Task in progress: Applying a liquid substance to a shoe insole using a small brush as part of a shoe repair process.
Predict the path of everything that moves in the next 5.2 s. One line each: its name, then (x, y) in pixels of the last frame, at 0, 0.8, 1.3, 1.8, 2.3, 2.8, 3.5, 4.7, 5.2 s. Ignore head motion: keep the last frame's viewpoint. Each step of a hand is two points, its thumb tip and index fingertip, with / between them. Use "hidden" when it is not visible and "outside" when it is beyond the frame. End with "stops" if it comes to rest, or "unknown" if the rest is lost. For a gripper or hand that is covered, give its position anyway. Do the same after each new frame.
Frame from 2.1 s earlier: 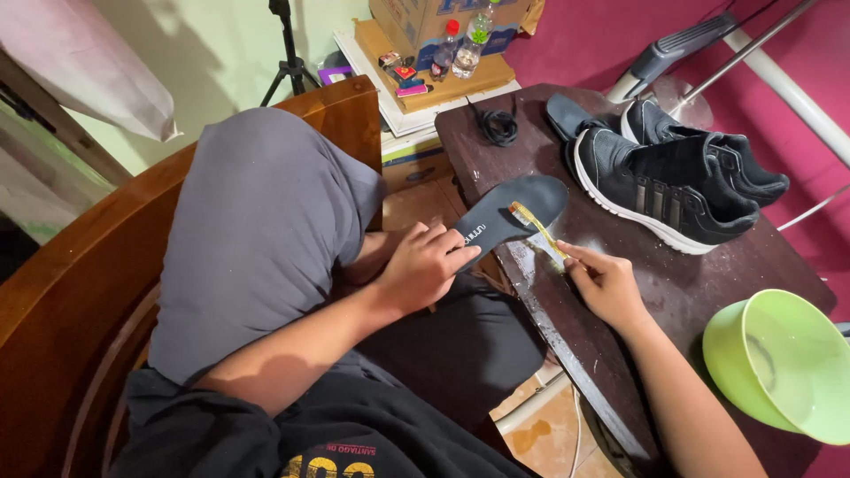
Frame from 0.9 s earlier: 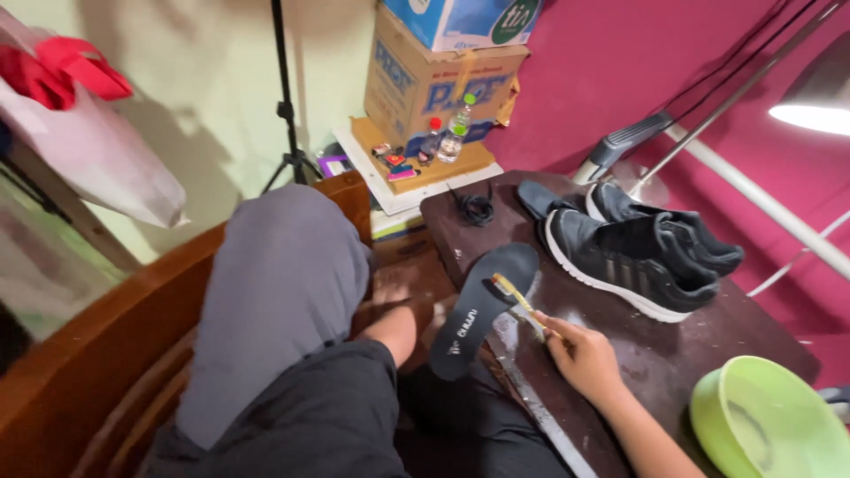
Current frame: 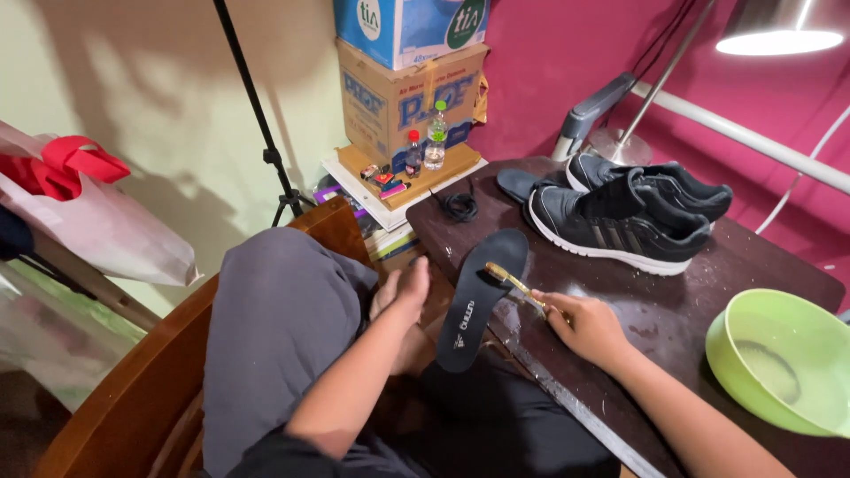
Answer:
black insole with white lettering: (478, 293) (481, 289) (483, 290) (483, 286) (478, 288) (475, 291) (481, 297) (504, 293) (501, 291)
yellow toothbrush: (521, 288) (685, 317) (788, 335) (665, 311) (539, 287) (550, 284) (526, 288) (533, 284) (520, 301)
left hand: (428, 258)/(430, 280) (458, 340)/(460, 325) (459, 336)/(463, 324) (465, 328)/(464, 319) (456, 335)/(451, 300) (450, 334)/(450, 294) (460, 344)/(458, 303) (483, 344)/(474, 308) (481, 349)/(465, 306)

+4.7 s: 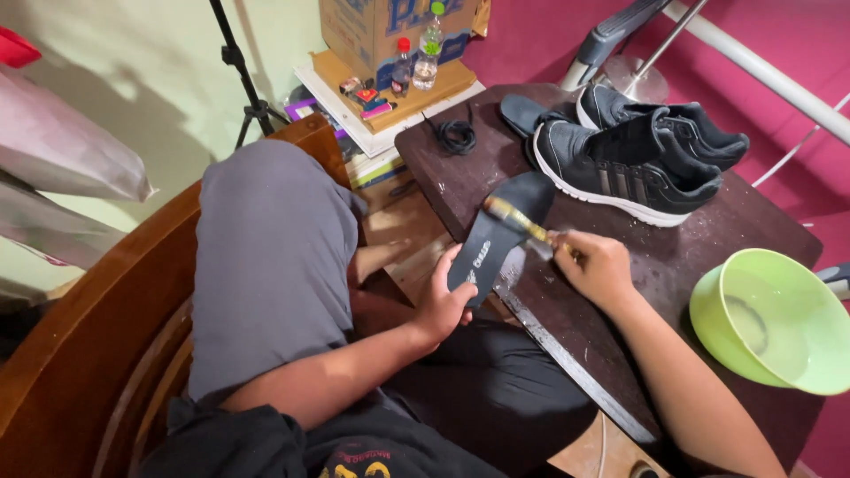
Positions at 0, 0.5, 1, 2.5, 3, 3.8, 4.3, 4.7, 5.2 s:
black insole with white lettering: (498, 235) (495, 233) (496, 225) (483, 225) stops
yellow toothbrush: (530, 227) (515, 245) (515, 242) (508, 234) (517, 234) stops
left hand: (473, 288)/(466, 249) (471, 294)/(456, 247) (469, 290)/(447, 234) (457, 295)/(435, 242) (455, 296)/(434, 243) (442, 226)/(447, 243) (463, 247)/(451, 243) (456, 246)/(447, 239) (459, 299)/(443, 232)
right hand: (558, 259)/(552, 255) (551, 267)/(544, 264) (548, 266)/(540, 262) (532, 274)/(518, 261) (544, 271)/(530, 255) (545, 263)/(531, 246) stops

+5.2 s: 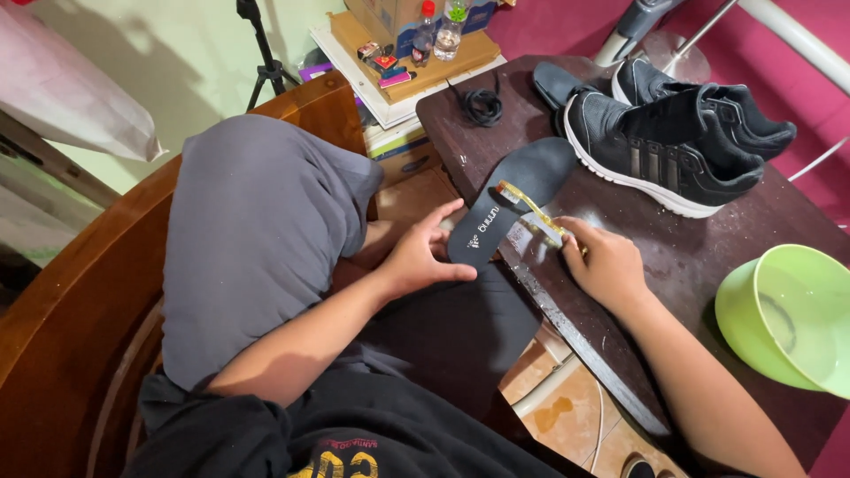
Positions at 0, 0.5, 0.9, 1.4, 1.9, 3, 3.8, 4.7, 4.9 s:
black insole with white lettering: (509, 199) (508, 201) (505, 200) (506, 199) (506, 200) (511, 197) (507, 203) (493, 219) (492, 218)
yellow toothbrush: (538, 212) (513, 250) (498, 265) (510, 260) (510, 251) (512, 253) (540, 230) (543, 222) (531, 241)
left hand: (475, 276)/(463, 205) (472, 278)/(467, 212) (470, 275)/(467, 207) (468, 265)/(466, 201) (469, 264)/(466, 199) (470, 266)/(468, 203) (472, 251)/(465, 235) (476, 264)/(465, 252) (475, 261)/(469, 244)
right hand: (567, 245)/(555, 226) (552, 269)/(531, 252) (549, 275)/(528, 261) (554, 269)/(538, 257) (553, 265)/(541, 258) (559, 250)/(557, 253) (575, 241)/(566, 239) (580, 238)/(573, 234) (576, 243)/(570, 242)

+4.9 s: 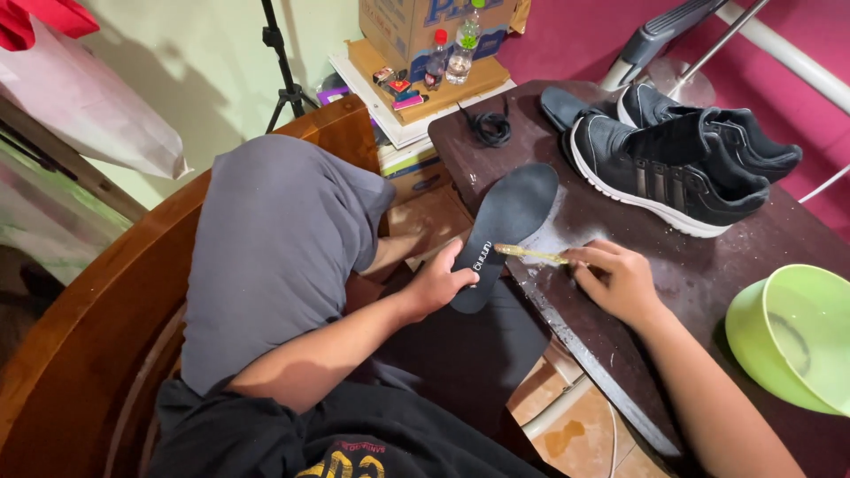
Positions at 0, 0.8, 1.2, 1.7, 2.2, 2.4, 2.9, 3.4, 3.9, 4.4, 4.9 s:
black insole with white lettering: (502, 232) (502, 232) (502, 235) (491, 240) (491, 244) (491, 244) (491, 246) (491, 247) (498, 249) (504, 249) (512, 247)
yellow toothbrush: (541, 255) (546, 243) (563, 231) (556, 243) (552, 243) (560, 232) (558, 236) (572, 231) (555, 226) (560, 211) (553, 215)
left hand: (485, 274)/(480, 258) (482, 273)/(471, 218) (482, 273)/(477, 220) (462, 269)/(468, 222) (457, 273)/(470, 224) (458, 272)/(471, 224) (458, 272)/(470, 222) (459, 273)/(470, 223) (474, 282)/(478, 227) (479, 284)/(483, 226) (486, 283)/(484, 232)
right hand: (585, 257)/(579, 256) (587, 254)/(583, 258) (599, 245)/(593, 247) (597, 255)/(587, 251) (596, 251)/(586, 245) (605, 244)/(594, 238) (604, 246)/(593, 241) (613, 243)/(603, 238) (595, 243)/(585, 234) (590, 243)/(578, 228) (578, 247)/(566, 235)

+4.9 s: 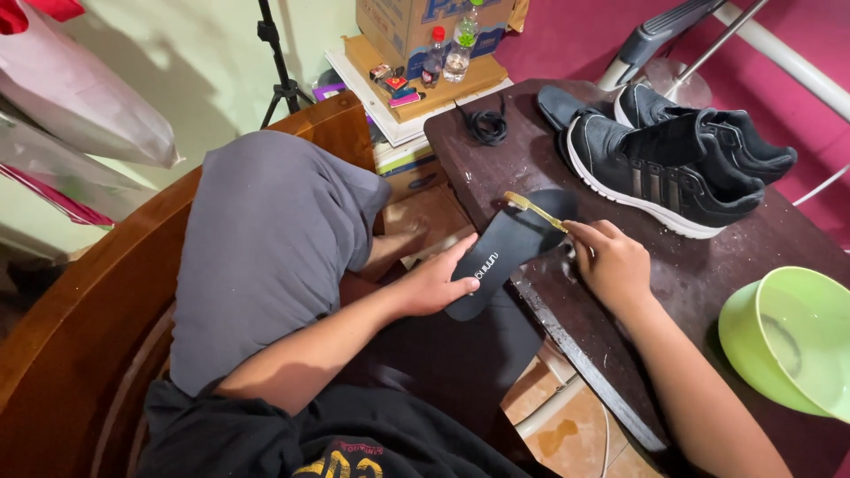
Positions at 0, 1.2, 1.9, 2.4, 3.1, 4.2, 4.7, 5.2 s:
yellow toothbrush: (547, 216) (525, 252) (566, 213) (543, 231) (563, 220) (549, 245) (554, 240) (564, 223)
left hand: (479, 284)/(478, 233) (486, 284)/(479, 249) (490, 285)/(483, 251) (490, 287)/(482, 251) (491, 287)/(488, 253) (493, 283)/(490, 246) (493, 280)/(490, 242) (494, 278)/(487, 234)
right hand: (572, 249)/(560, 237) (563, 271)/(556, 267) (589, 240)/(582, 236) (576, 252)/(567, 244) (590, 248)/(583, 245) (587, 260)/(579, 261) (585, 258)/(576, 252) (592, 249)/(584, 241)

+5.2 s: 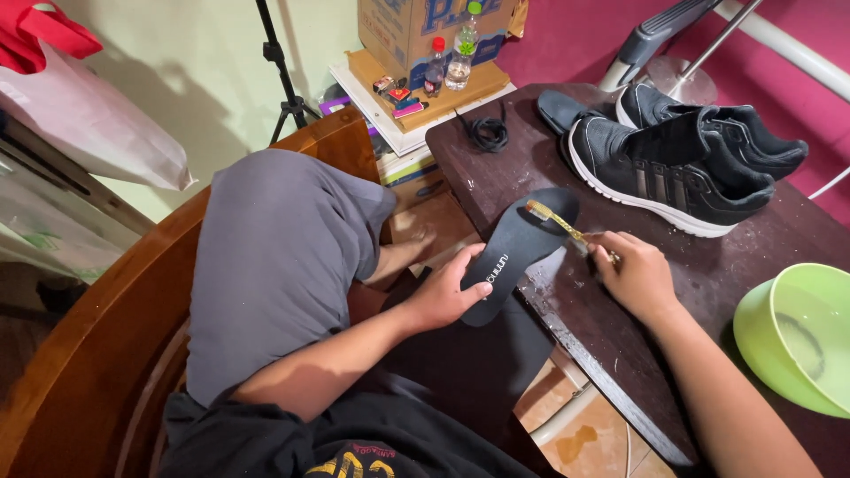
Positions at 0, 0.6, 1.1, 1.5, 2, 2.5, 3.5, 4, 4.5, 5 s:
black insole with white lettering: (515, 251) (512, 216) (510, 208) (511, 205) (512, 210) (510, 211) (509, 214) (515, 222) (520, 220) (516, 205)
yellow toothbrush: (566, 226) (576, 212) (526, 254) (528, 241) (514, 262) (564, 212) (587, 194) (568, 211) (586, 201) (554, 223)
left hand: (495, 285)/(487, 241) (478, 259)/(484, 228) (481, 257)/(492, 234) (483, 254)/(489, 233) (478, 260)/(485, 229) (475, 258)/(485, 228) (476, 257)/(487, 231) (515, 303)/(510, 228) (550, 232)/(522, 192) (512, 214)/(505, 214)
right hand: (595, 251)/(587, 243) (600, 240)/(592, 231) (568, 264)/(561, 262) (557, 274)/(543, 258) (552, 279)/(539, 263) (595, 250)/(576, 223) (605, 234)/(594, 207) (591, 248)/(578, 227) (607, 239)/(599, 218) (580, 254)/(569, 235)

